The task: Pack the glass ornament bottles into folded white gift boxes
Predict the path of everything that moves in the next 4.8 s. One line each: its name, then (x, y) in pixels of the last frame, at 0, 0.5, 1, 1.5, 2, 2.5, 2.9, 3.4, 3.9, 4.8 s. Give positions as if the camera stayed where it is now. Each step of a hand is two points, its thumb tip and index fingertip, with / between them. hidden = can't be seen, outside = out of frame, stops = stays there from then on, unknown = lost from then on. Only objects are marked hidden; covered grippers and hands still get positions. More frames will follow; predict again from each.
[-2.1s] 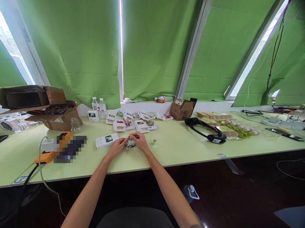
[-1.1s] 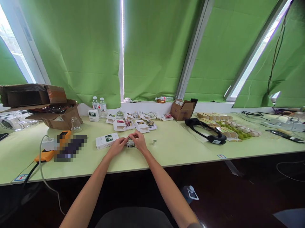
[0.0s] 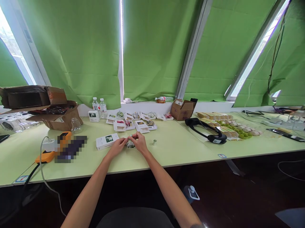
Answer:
round glass perfume bottle: (131, 144) (130, 144) (130, 143) (131, 143) (131, 143) (131, 143) (128, 147) (124, 151) (124, 152) (128, 154)
small silver bottle cap: (154, 142) (154, 142) (154, 142) (154, 142) (154, 142) (155, 142) (155, 143) (155, 143) (152, 144) (141, 146)
left hand: (129, 139)/(127, 146) (129, 139)/(129, 145) (129, 139)/(127, 146) (129, 140)/(126, 146) (129, 141)/(129, 144) (131, 146)/(131, 145) (127, 150)/(128, 148) (121, 157)/(123, 153) (121, 157)/(122, 151) (123, 159)/(125, 148)
right hand: (130, 137)/(132, 138) (129, 139)/(132, 138) (133, 135)/(132, 134) (137, 136)/(135, 137) (144, 140)/(142, 140) (155, 140)/(154, 137) (156, 141)/(155, 136) (155, 144)/(153, 137) (153, 144)/(150, 140) (141, 146)/(141, 143)

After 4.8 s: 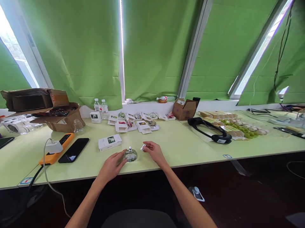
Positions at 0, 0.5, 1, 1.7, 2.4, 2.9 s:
small silver bottle cap: (143, 147) (139, 148) (137, 149) (139, 148) (138, 147) (135, 149)
left hand: (126, 160)/(127, 149) (126, 161)/(129, 150) (127, 161)/(129, 151) (129, 161)/(132, 152) (131, 162)/(132, 153) (131, 162)/(133, 154)
right hand: (144, 148)/(143, 144) (142, 147)/(140, 144) (139, 151)/(139, 146) (141, 149)/(140, 144) (142, 148)/(141, 143) (138, 153)/(134, 147)

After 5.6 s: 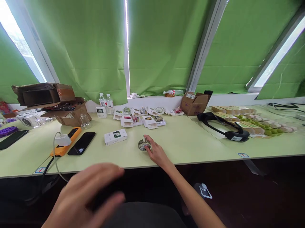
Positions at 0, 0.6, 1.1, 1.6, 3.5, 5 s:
black smartphone: (82, 143) (83, 143) (77, 154) (74, 156) hidden (75, 157)
left hand: (116, 196)/(117, 172) (86, 148)/(72, 147) (79, 160)/(64, 158) (63, 172)/(59, 176) unknown

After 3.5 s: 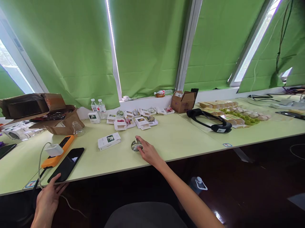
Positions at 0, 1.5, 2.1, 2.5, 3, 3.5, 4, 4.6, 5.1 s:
right hand: (140, 148)/(137, 137) (140, 148)/(137, 137) (139, 149)/(138, 136) (140, 144)/(137, 140) (139, 145)/(137, 141) (140, 144)/(136, 141) (139, 145)/(138, 141) (138, 145)/(138, 141) (137, 148)/(138, 145)

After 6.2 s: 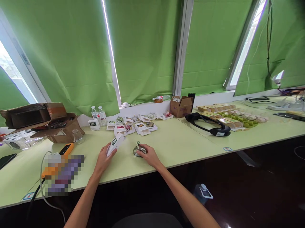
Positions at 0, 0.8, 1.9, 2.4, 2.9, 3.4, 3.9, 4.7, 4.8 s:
round glass perfume bottle: (139, 151) (143, 147) stops
white gift box with green picture: (115, 144) (117, 146) (128, 151) (129, 152) (131, 152) (128, 151) stops
left hand: (115, 150)/(112, 143) (118, 151)/(115, 144) (125, 154)/(125, 150) (121, 152)/(126, 151) (129, 155)/(127, 146) (126, 155)/(123, 149) (126, 156)/(123, 148) (126, 158)/(120, 147) (126, 159)/(122, 149)
right hand: (138, 152)/(138, 147) (137, 157)/(134, 155) (137, 156)/(135, 151) (135, 157)/(137, 156) (132, 162)/(135, 156) (135, 158)/(135, 145) (137, 156)/(137, 143) (136, 158)/(135, 149) (136, 158)/(135, 149)

